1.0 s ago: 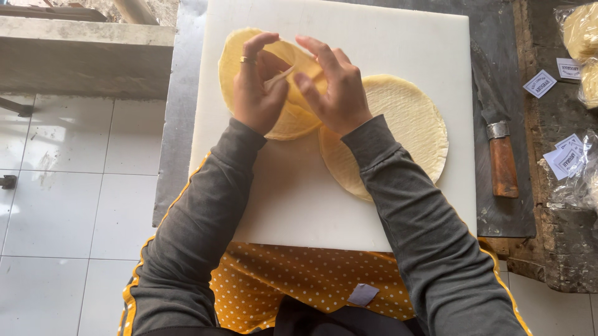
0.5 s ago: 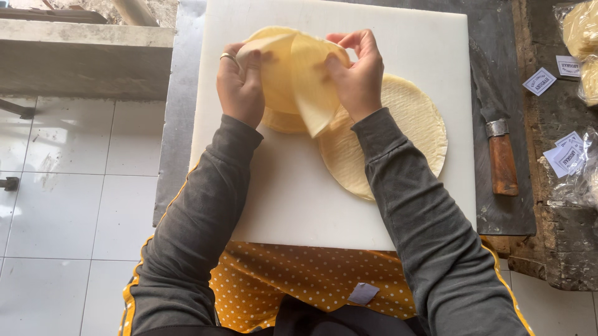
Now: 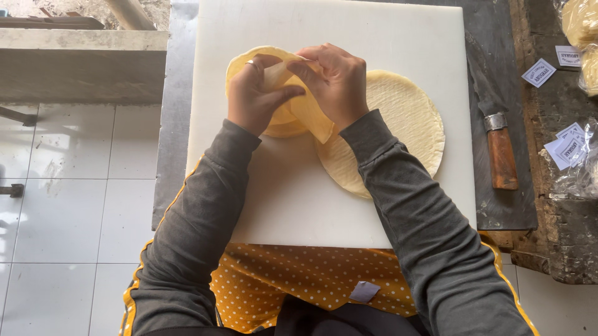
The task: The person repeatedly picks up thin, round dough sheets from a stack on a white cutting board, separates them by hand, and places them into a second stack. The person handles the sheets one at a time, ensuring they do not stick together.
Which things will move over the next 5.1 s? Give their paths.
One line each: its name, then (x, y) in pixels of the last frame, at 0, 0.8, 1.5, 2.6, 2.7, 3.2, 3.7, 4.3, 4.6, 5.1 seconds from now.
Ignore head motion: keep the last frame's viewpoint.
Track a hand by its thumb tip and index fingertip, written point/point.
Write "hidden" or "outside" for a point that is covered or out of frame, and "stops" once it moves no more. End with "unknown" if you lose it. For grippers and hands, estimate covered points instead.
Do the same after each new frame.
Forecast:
thin round dough sheet: (285, 89) (276, 79) (255, 76) (194, 110) (252, 149) (434, 67) (395, 132) (386, 129) stops
thin round dough sheet: (297, 101) (302, 90) (321, 65) (253, 57) (253, 57) (253, 57) (253, 57) (253, 57) (253, 57) (250, 62)
left hand: (299, 89)/(284, 68) (285, 72)/(259, 54) (228, 41)/(231, 41) (198, 100)/(215, 96) (265, 130)/(279, 120) (370, 84)/(364, 66) (336, 161)/(339, 161) (311, 108)/(307, 97) (292, 91)/(291, 82) (300, 90)/(286, 80)
right hand: (289, 66)/(299, 56) (293, 62)/(302, 59) (364, 23)/(342, 23) (316, 44)/outside (352, 113)/(313, 56) (462, 87)/(477, 84) (432, 178)/(433, 175) (417, 167)/(410, 157) (325, 57)/(319, 67) (304, 68)/(299, 70)

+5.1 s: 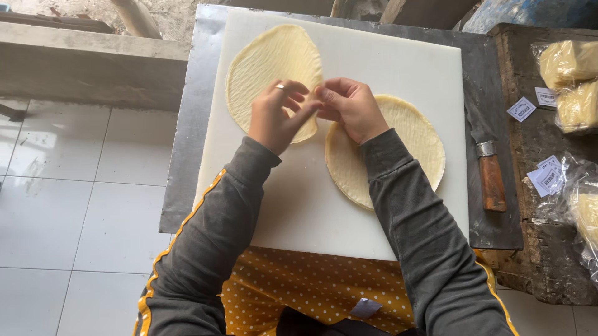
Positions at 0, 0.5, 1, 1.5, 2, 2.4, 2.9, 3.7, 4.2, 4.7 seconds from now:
thin round dough sheet: (273, 79) (276, 79) (276, 81) (279, 81) (279, 84) (283, 87) (296, 96) (305, 116) (324, 121) (328, 67)
thin round dough sheet: hidden hidden hidden hidden hidden hidden hidden (287, 117) (285, 125) (193, 69)
left hand: (318, 108)/(305, 98) (309, 100)/(306, 96) (307, 95)/(303, 94) (297, 93)/(292, 91) (309, 101)/(302, 98) (287, 98)/(305, 78) (291, 90)/(301, 86) (289, 94)/(302, 90) (278, 105)/(287, 99) (143, 71)/(134, 49)
right hand: (322, 88)/(316, 89) (317, 92)/(309, 94) (314, 93)/(308, 92) (327, 86)/(324, 89) (307, 101)/(317, 94) (325, 88)/(311, 85) (325, 80)/(345, 80) (324, 106)/(311, 103) (330, 102)/(323, 95) (366, 64)/(367, 49)

